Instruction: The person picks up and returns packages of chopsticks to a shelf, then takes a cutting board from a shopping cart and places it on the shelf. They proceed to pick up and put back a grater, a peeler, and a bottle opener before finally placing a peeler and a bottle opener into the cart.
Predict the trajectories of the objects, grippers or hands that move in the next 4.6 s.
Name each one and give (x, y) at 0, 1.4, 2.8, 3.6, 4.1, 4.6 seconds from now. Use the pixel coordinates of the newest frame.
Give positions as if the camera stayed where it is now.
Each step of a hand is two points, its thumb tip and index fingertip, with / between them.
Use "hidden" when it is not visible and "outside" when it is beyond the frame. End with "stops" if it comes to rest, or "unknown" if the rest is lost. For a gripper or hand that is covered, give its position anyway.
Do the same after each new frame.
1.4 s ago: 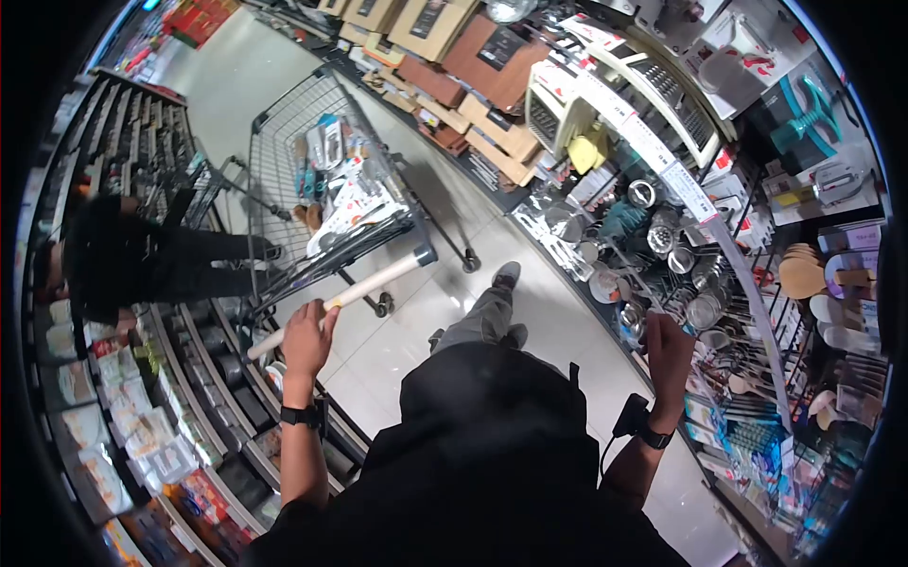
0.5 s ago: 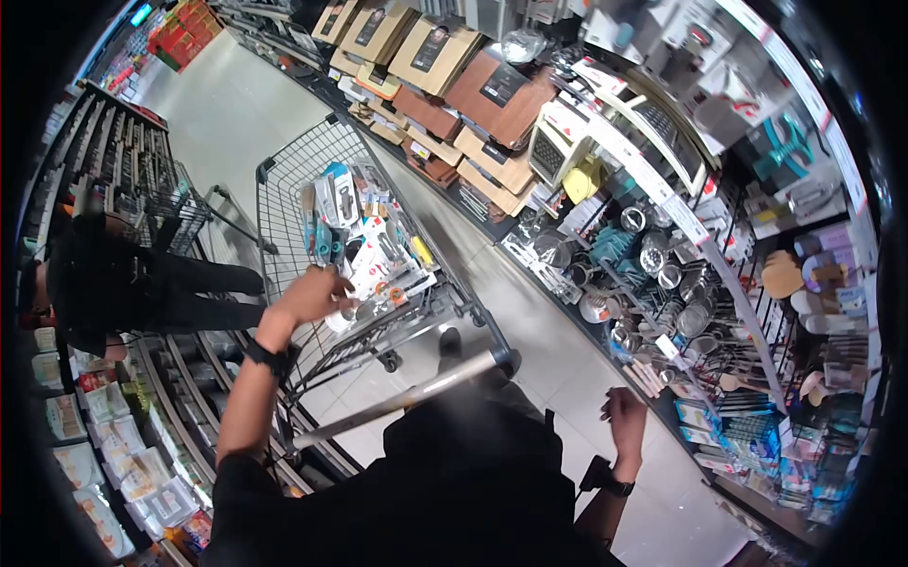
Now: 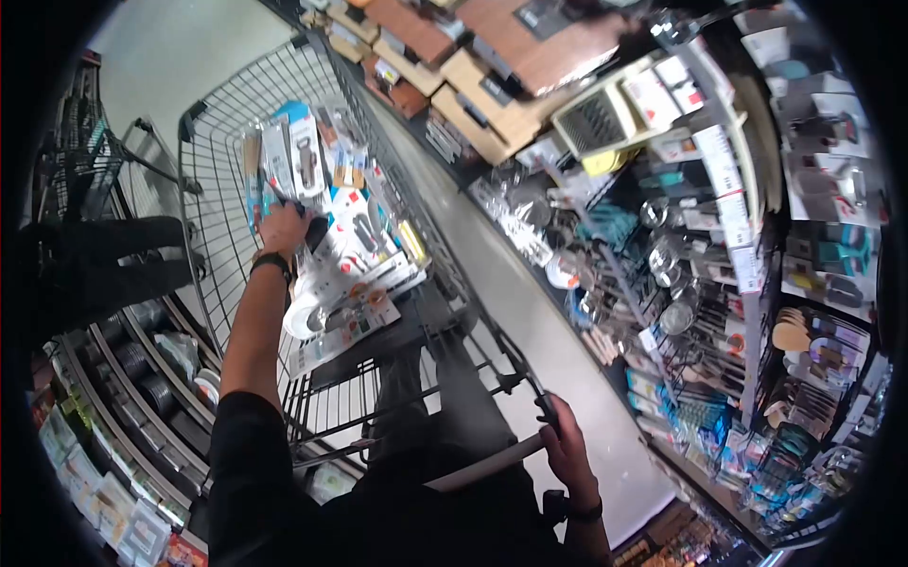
metal shopping cart: (333, 262) (666, 465) stops
packaged teal peeler: hidden (774, 501) hidden hidden (863, 407) (860, 392)
packaged teal peeler: hidden (759, 415) (697, 454) (691, 450) (684, 456) (680, 458)
left hand: (312, 213)/(289, 212) (671, 507)/(689, 497) (846, 359)/(846, 340) (851, 360)/(852, 336) (853, 329)/(852, 305) (860, 326)/(857, 308)
right hand: (549, 425)/(553, 395) (717, 463)/(725, 432) (698, 464)/(701, 455) (693, 459)/(696, 448) (685, 465)/(689, 455) (680, 468)/(681, 458)

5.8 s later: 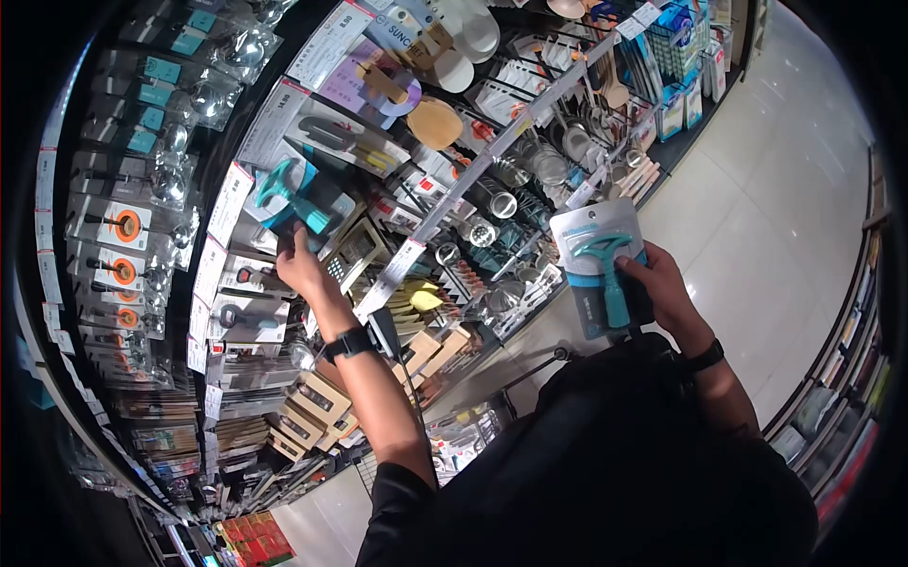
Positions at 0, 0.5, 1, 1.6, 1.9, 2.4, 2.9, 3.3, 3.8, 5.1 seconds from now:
metal shopping cart: (447, 451) (447, 451) (447, 451) (447, 451) (447, 451) (447, 451) (416, 455) (430, 450) (468, 434) (510, 450)
packaged teal peeler: (292, 196) (308, 182) (308, 182) hidden hidden hidden hidden hidden hidden hidden
packaged teal peeler: (603, 266) (516, 269) (303, 243) (302, 231) (298, 204) stops
left hand: (296, 228)/(293, 230) (537, 314)/(506, 272) (298, 276)/(292, 273) (293, 256)/(284, 260) (294, 229)/(293, 238) (358, 340)/(334, 335) (507, 444)/(500, 442) (515, 411)/(511, 415) (518, 420)/(520, 427) (547, 431)/(552, 448)
right hand: (622, 260)/(613, 250) (549, 267)/(538, 257) (560, 275)/(544, 267) (565, 283)/(553, 284) (563, 286)/(553, 289) (589, 264)/(580, 265) (575, 295)/(573, 297) (585, 312)/(584, 309) (630, 302)/(628, 303) (679, 330)/(673, 327)

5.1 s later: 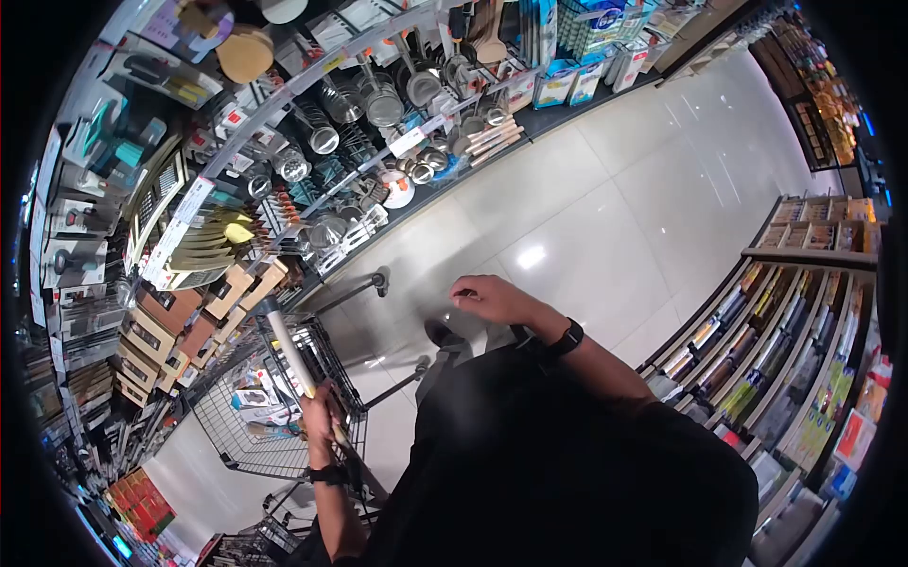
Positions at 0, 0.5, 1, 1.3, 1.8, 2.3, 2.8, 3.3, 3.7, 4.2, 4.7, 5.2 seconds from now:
metal shopping cart: (272, 404) (340, 366) (326, 394) (347, 391) (368, 381) (397, 356) (477, 302) (545, 231) (563, 205) (566, 214) (552, 218) (568, 226)
left hand: (324, 383)/(329, 402) (357, 336)/(356, 358) (404, 356)/(380, 336) (307, 408)/(288, 393) (273, 429)/(261, 426) (317, 427)/(307, 415) (364, 419)/(374, 404) (373, 461)/(384, 463) (335, 420)/(344, 422) (318, 397)/(326, 400) (307, 366)/(314, 367) (335, 362)/(337, 362)
right hand: (459, 303)/(456, 298) (463, 334)/(465, 334) (437, 399)/(440, 374) (473, 406)/(487, 370) (544, 368)/(563, 358) (480, 414)/(473, 397) (408, 411)/(408, 390) (459, 330)/(470, 329) (502, 303)/(510, 295) (492, 322)/(515, 295) (489, 306)/(499, 306) (480, 314)/(484, 316)

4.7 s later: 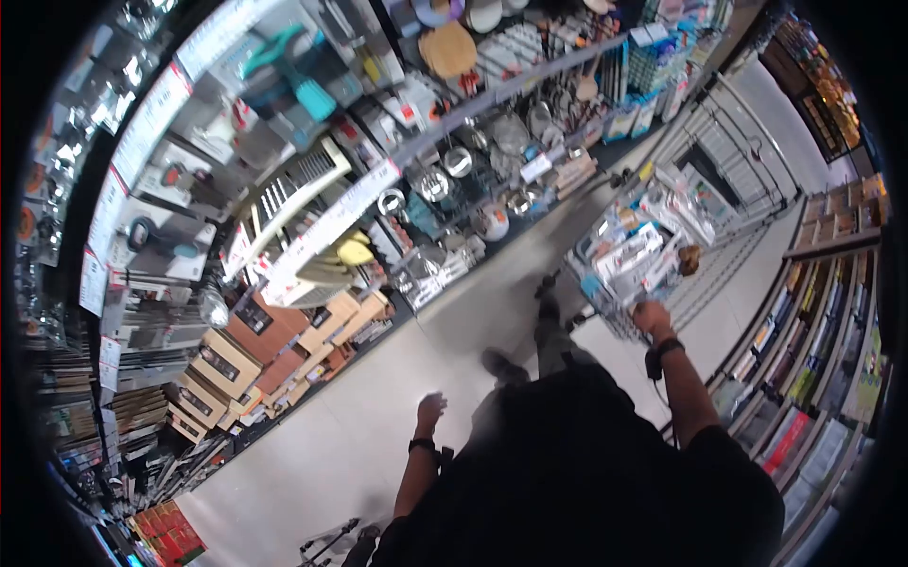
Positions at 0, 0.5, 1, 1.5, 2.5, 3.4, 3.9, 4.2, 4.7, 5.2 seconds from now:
metal shopping cart: (664, 234) (682, 232) (689, 228) (680, 212) stops
left hand: (438, 394)/(443, 394) (476, 385)/(474, 386) (481, 364)/(477, 366) (503, 336)/(502, 339) (504, 358)/(500, 358) (512, 366)/(505, 369) (510, 365)/(505, 366) (506, 365)/(501, 367) (507, 370)/(502, 370) (505, 356)/(500, 357)
right hand: (634, 311)/(639, 312) (613, 325)/(614, 328) (604, 339)/(600, 340) (609, 321)/(606, 322) (620, 255)/(618, 256) (595, 251)/(593, 247) (593, 250)/(591, 245) (591, 253)/(591, 251) (610, 268)/(603, 253) (627, 271)/(621, 255)

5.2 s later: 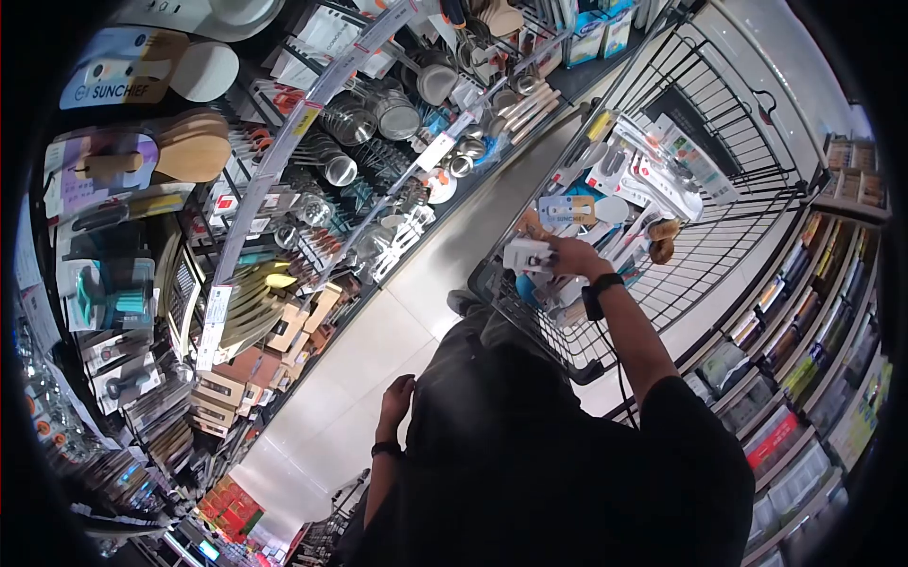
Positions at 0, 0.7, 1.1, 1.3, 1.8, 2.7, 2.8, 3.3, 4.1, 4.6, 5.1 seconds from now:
bottle opener on white card: (531, 257) (373, 307) (273, 380) (233, 397) (183, 439) (140, 431) (139, 430) (132, 431) (132, 431) hidden hidden
bottle opener on white card: hidden (370, 312) (272, 359) (234, 375) (219, 397) (227, 402) (226, 398) (225, 403) (134, 354) (122, 314) (128, 323)
left hand: (411, 381)/(412, 376) (363, 349)/(380, 329) (273, 414)/(265, 390) (237, 427)/(224, 411) (225, 453)/(215, 436) (234, 454)/(225, 439) (236, 451)/(225, 436) (231, 453)/(224, 441) (236, 452)/(220, 442) (240, 449)/(227, 436) (262, 415)/(256, 401)
right hand: (558, 274)/(554, 249) (370, 346)/(364, 307) (278, 412)/(272, 372) (249, 422)/(231, 393) (192, 448)/(176, 427) (134, 430)/(121, 413) (131, 427)/(120, 411) (184, 441)/(166, 422) (136, 424)/(128, 411) (136, 385)/(132, 366) (310, 316)/(306, 303)

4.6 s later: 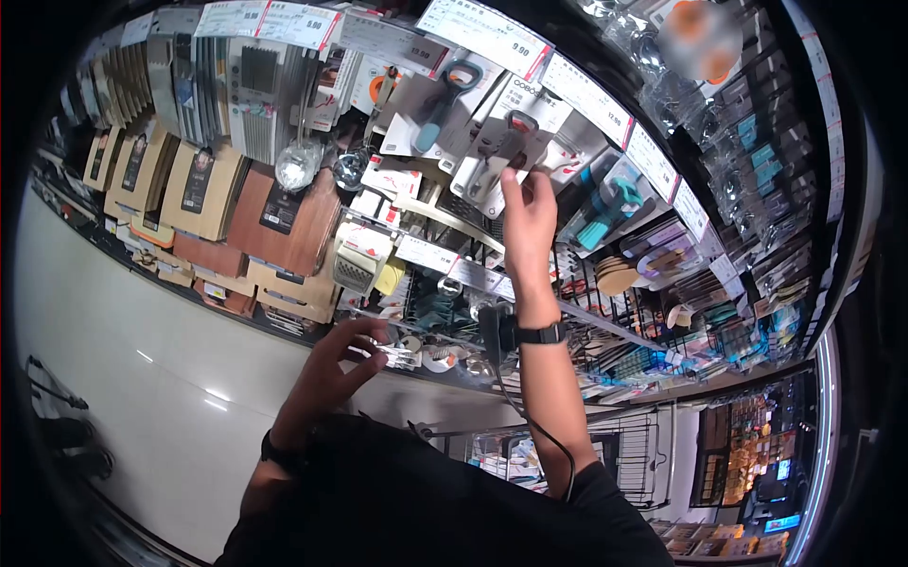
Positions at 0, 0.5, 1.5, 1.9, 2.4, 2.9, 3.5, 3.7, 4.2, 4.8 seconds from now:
metal shopping cart: (567, 456) (567, 456) (571, 479) (559, 478) (557, 476) (546, 473) (541, 476) (538, 477) (535, 476) (529, 476)
bottle opener on white card: (511, 145) (480, 132) hidden hidden hidden hidden hidden hidden hidden hidden
left hand: (382, 361)/(382, 327) (420, 369)/(424, 352) (530, 445)/(526, 436) (519, 443)/(516, 440) stops
right hand: (508, 177)/(516, 173) (558, 384)/(561, 377) (509, 511)/(505, 514) (509, 510)/(502, 513) (510, 501)/(506, 511) (511, 504)/(507, 513) (508, 499)/(502, 509) (507, 499)/(501, 509) (503, 491)/(496, 498) (530, 472)/(526, 475)

